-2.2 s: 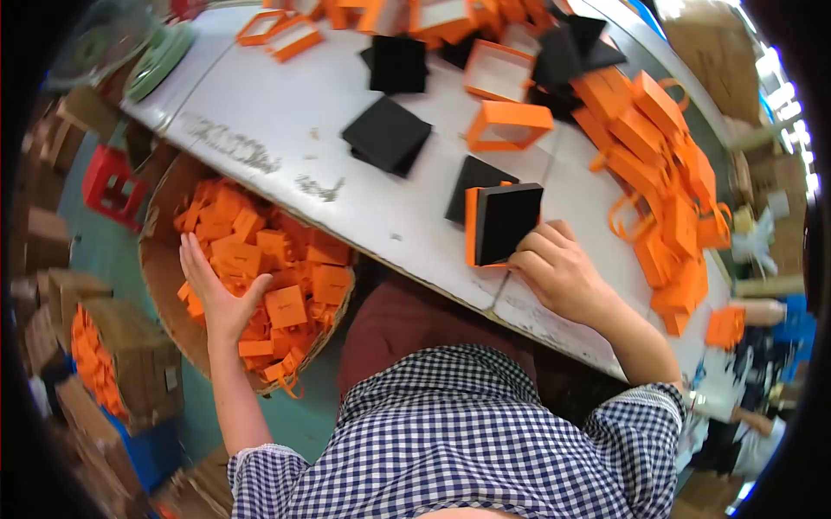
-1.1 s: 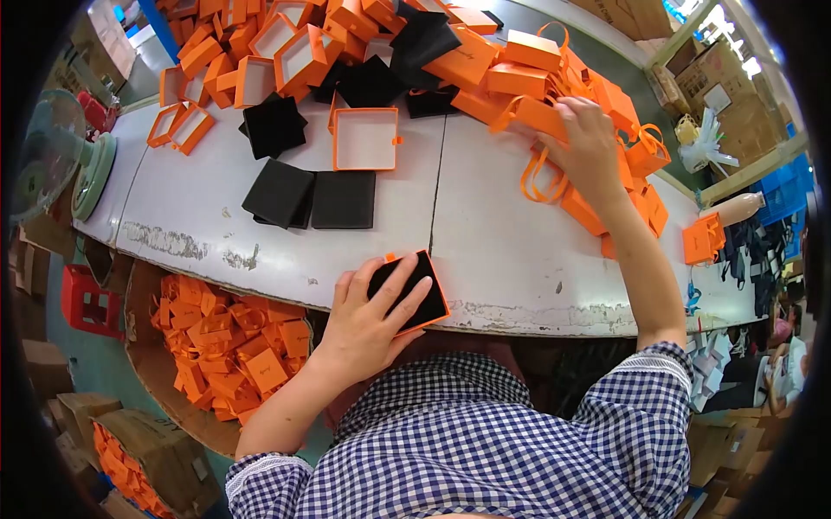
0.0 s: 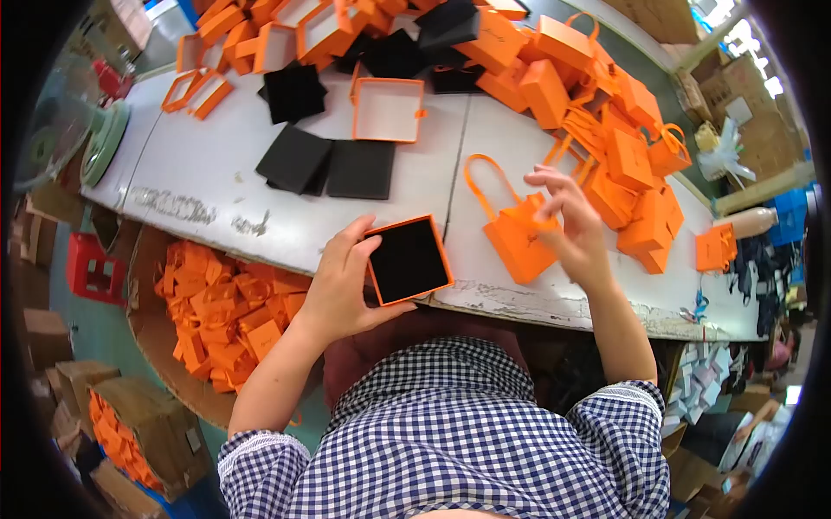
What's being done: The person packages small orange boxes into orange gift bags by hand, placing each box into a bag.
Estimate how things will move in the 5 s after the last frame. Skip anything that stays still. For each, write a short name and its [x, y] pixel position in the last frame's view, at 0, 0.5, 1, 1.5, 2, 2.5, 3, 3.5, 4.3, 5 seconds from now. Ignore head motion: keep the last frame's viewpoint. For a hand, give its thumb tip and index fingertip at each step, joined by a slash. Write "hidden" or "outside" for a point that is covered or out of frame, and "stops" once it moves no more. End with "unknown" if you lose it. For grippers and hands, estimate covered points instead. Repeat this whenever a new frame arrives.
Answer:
orange box tray: [409, 261] [426, 290] hidden hidden hidden hidden hidden hidden hidden hidden
black foam insert: [408, 261] [425, 290] hidden hidden hidden hidden hidden hidden hidden hidden
orange gift bag sleeve with ribbon handles: [522, 241] [506, 282] [419, 313] hidden hidden hidden hidden hidden hidden hidden
orange box tray: [388, 110] [388, 110] [388, 110] [388, 110] [434, 211] [468, 268] [460, 252] [415, 230] [383, 238] [422, 292]
black foam insert: [360, 169] [360, 169] [360, 169] [356, 178] [508, 214] [478, 262] [467, 253] [418, 229] [381, 238] [422, 294]
orange gift bag sleeve with ribbon handles: hidden hidden hidden hidden hidden hidden [617, 149] [528, 244] [510, 256] [506, 284]
left hand: [405, 301]/[382, 238] [409, 343]/[413, 237] [438, 380]/[397, 244] [326, 247]/[307, 154] [415, 251]/[440, 163] [443, 288]/[468, 242] [422, 282]/[450, 265] [384, 268]/[411, 255] [390, 274]/[357, 215] [416, 342]/[414, 241]
right hand: [528, 230]/[542, 218] [530, 316]/[542, 277] [445, 353]/[440, 309] [380, 212]/[373, 171] [545, 180]/[530, 179] [460, 230]/[465, 212] [598, 170]/[632, 148] [531, 269]/[554, 195] [492, 203]/[493, 188] [528, 328]/[550, 284]

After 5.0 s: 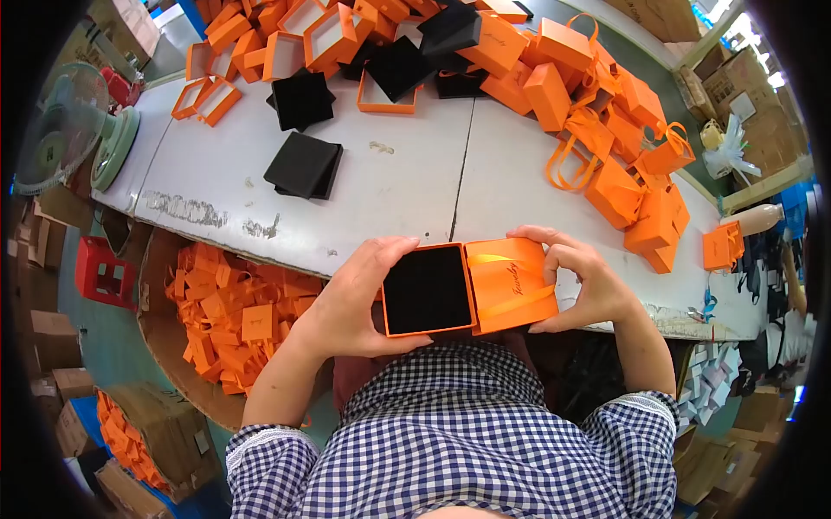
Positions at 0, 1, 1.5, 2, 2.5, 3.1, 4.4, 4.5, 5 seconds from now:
orange box tray: [218, 101] [218, 101] [220, 105] [366, 237] [410, 251] [420, 231] [291, 242] stops
black foam insert: hidden hidden [441, 183] [434, 183] [422, 234] [418, 230] [291, 241] stops
orange gift bag sleeve with ribbon handles: [614, 192] [614, 192] [614, 192] [614, 192] [614, 192] [613, 183] [377, 176] [382, 178] [386, 174]
black foam insert: [303, 165] [303, 165] [440, 153] [480, 123] [479, 184] [506, 206] stops
left hand: [422, 340]/[419, 240] [240, 317]/[172, 246] [219, 129]/[211, 116] [356, 278]/[351, 267] [427, 269]/[385, 197] [418, 270]/[442, 246] [302, 275]/[308, 242] [305, 274]/[308, 242] [311, 278]/[273, 220]
right hand: [533, 326]/[554, 282] [321, 244]/[305, 152] [459, 186]/[455, 149] [521, 128]/[503, 142] [518, 201]/[501, 210] [604, 199]/[632, 151] [411, 200]/[412, 133] [368, 178]/[355, 137] [394, 177]/[408, 162]

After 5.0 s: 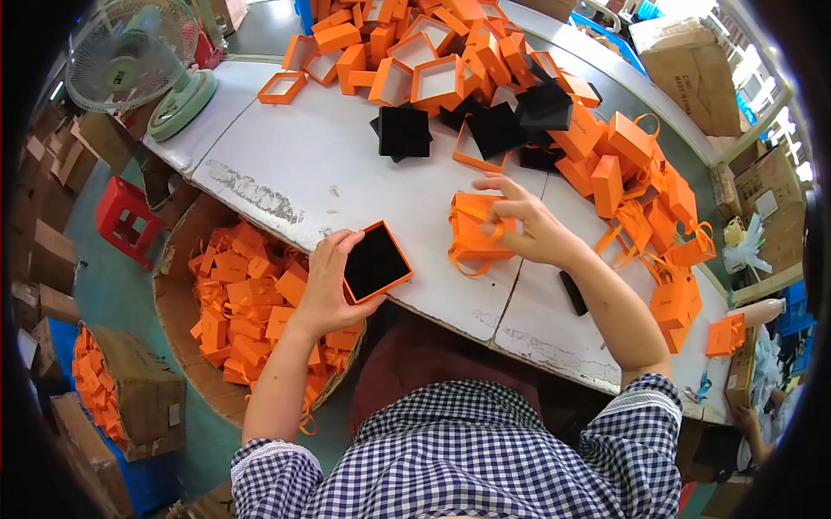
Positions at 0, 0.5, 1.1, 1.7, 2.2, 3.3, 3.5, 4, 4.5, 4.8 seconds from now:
orange box tray: [374, 262] [421, 305] hidden hidden hidden hidden hidden hidden hidden hidden
black foam insert: [373, 262] [420, 305] hidden hidden hidden hidden hidden hidden hidden hidden
orange gift bag sleeve with ribbon handles: [482, 226] [492, 290] [290, 303] hidden hidden hidden hidden hidden hidden hidden
orange box tray: [479, 151] [479, 151] [479, 151] [474, 274] [482, 299] [488, 284] [468, 276] [439, 283] [408, 274] [402, 275]
black foam insert: [496, 130] [496, 130] [496, 130] [484, 254] [516, 303] [495, 281] [480, 274] [444, 281] [414, 272] [407, 272]
orange gift bag sleeve with ribbon handles: [606, 184] [606, 184] [606, 184] [606, 184] [606, 184] [614, 174] [587, 207] [532, 243] [531, 270] [530, 270]
left hand: [380, 298]/[362, 235] [415, 349]/[408, 245] [283, 333]/[252, 219] [481, 298]/[473, 216] [480, 323]/[495, 238] [477, 319]/[505, 301] [468, 324]/[491, 292] [426, 334]/[435, 270] [406, 309]/[404, 254] [412, 305]/[398, 247]
right hand: [486, 230]/[498, 219] [521, 331]/[539, 282] [466, 200]/[494, 125] [490, 283]/[471, 261] [525, 323]/[514, 303] [608, 189]/[630, 167] [612, 202]/[614, 183] [527, 274]/[546, 240] [499, 262]/[492, 247] [525, 245]/[528, 251]

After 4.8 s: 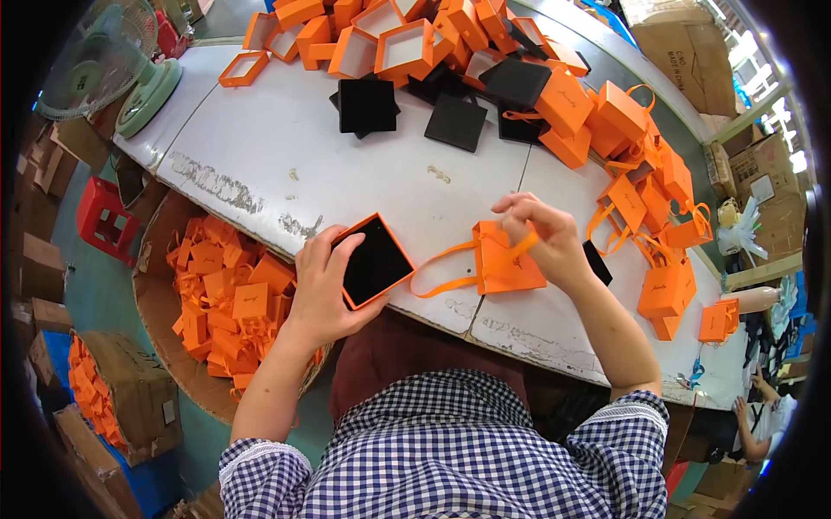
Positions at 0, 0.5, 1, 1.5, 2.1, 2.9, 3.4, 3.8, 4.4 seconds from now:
orange box tray: [371, 261] [437, 292] hidden hidden hidden hidden hidden hidden hidden
black foam insert: [371, 261] [437, 293] hidden hidden hidden hidden hidden hidden hidden
orange gift bag sleeve with ribbon handles: [509, 257] [515, 278] [408, 325] hidden hidden hidden hidden hidden hidden
black foam insert: [596, 263] [596, 263] [596, 263] [572, 267] [567, 259] [480, 306] [552, 216] [562, 310] [509, 314]
orange box tray: hidden hidden hidden hidden hidden [311, 148] [437, 218] [458, 299] [497, 310]
orange box tray: [243, 69] [243, 69] [243, 69] [243, 69] [252, 96] [301, 75] stops
left hand: [380, 296]/[360, 234] [430, 344]/[437, 230] [411, 379]/[393, 260] [265, 103]/[221, 62] [259, 58]/[256, 63] [330, 164]/[298, 122] [436, 250]/[425, 169] [455, 338]/[456, 247] [481, 347]/[514, 310]
right hand: [503, 229]/[507, 235] [533, 324]/[556, 284] [458, 378]/[455, 277] [556, 292]/[572, 250] [555, 286]/[567, 237] [453, 351]/[457, 299] [533, 241]/[549, 197] [538, 348]/[555, 295] [568, 259]/[596, 208]

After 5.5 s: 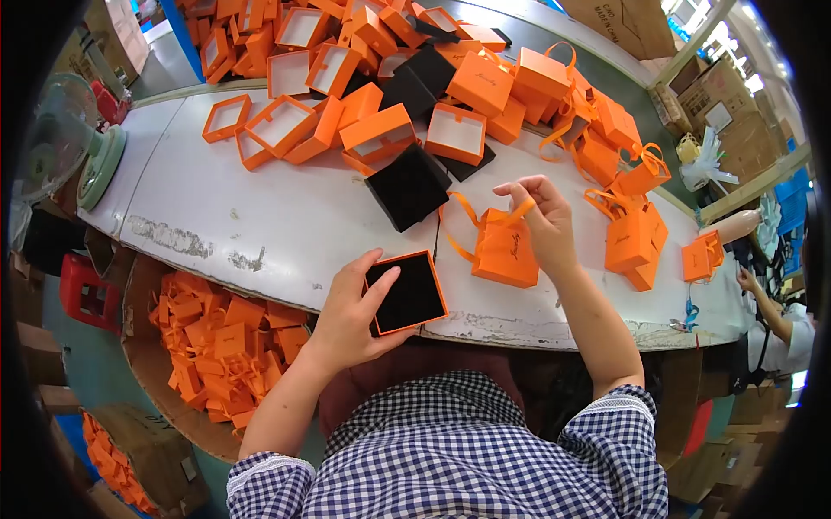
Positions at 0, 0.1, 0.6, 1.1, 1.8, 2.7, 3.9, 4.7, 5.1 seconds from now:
black foam insert: [405, 293] [405, 294] [409, 328] [383, 363] hidden hidden hidden hidden hidden
orange box tray: [406, 293] [406, 294] [409, 328] [385, 365] hidden hidden hidden hidden hidden
orange gift bag sleeve with ribbon handles: [506, 248] [507, 247] [490, 299] [426, 336] hidden hidden hidden hidden hidden
orange box tray: [378, 134] [378, 134] [378, 134] [378, 134] [387, 129] [439, 304] [404, 293] [426, 334] hidden
black foam insert: [408, 187] [408, 187] [408, 187] [408, 187] [448, 188] [436, 302] [402, 293] [424, 334] hidden
orange gift bag sleeve with ribbon handles: [630, 240] [630, 240] [630, 240] [630, 240] [630, 240] [630, 240] [529, 287] [480, 327] [430, 338]
left hand: [405, 328]/[396, 269] [404, 327]/[397, 269] [410, 378]/[396, 274] [427, 414]/[393, 282] [377, 192]/[376, 154] [430, 339]/[426, 265] [402, 330]/[385, 273] [429, 387]/[429, 288] [438, 379]/[415, 277]
right hand: [506, 202]/[509, 203] [513, 234]/[524, 225] [508, 342]/[534, 300] [456, 374]/[475, 333] [446, 218]/[460, 180] [445, 346]/[438, 294] [519, 245]/[526, 243] [496, 371]/[520, 328] [429, 376]/[440, 322]

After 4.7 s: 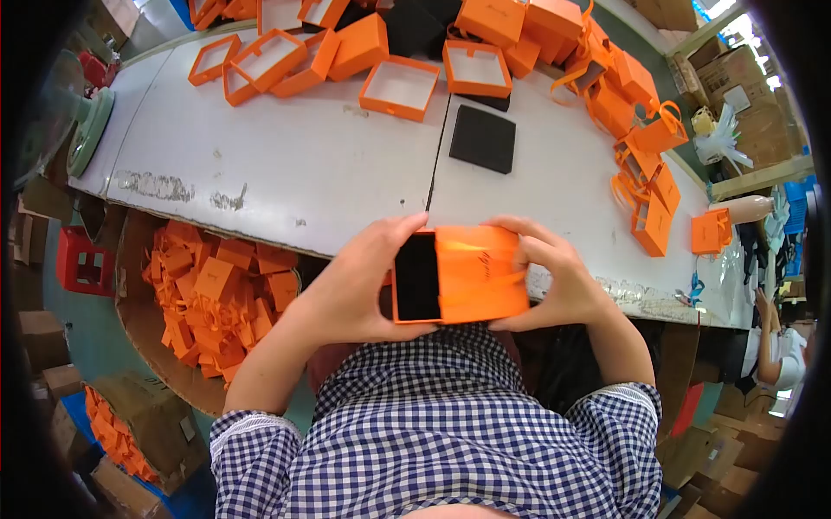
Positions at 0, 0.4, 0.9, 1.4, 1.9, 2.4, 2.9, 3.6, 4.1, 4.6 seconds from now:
orange gift bag sleeve with ribbon handles: [480, 272] [422, 282] [393, 267] [376, 271] hidden hidden hidden hidden hidden hidden
black foam insert: [483, 139] [483, 139] [483, 139] [483, 139] [483, 139] [483, 139] [496, 173] [443, 236] [491, 209] [470, 223]
orange box tray: [306, 65] [306, 65] [306, 65] [306, 65] [306, 65] [306, 65] [314, 87] [448, 191] [466, 228] [472, 224]
orange box tray: [267, 60] [267, 60] [267, 60] [267, 60] [267, 60] [267, 60] [258, 68] [238, 134] stops
left hand: [421, 338]/[424, 223] [431, 329]/[407, 208] [414, 323]/[348, 188] [405, 331]/[319, 191] [186, 272]/[138, 271] [177, 252]/[148, 244] [309, 130]/[310, 106] [429, 280]/[398, 242] [469, 258]/[464, 156] [455, 275]/[494, 241]
right hand: [496, 324]/[525, 275] [421, 325]/[434, 263] [415, 310]/[421, 291] [409, 313]/[417, 297] [535, 210]/[541, 219] [595, 209]/[600, 227] [502, 204]/[510, 154] [461, 204]/[472, 199] [500, 169]/[513, 165] [611, 204]/[654, 157]

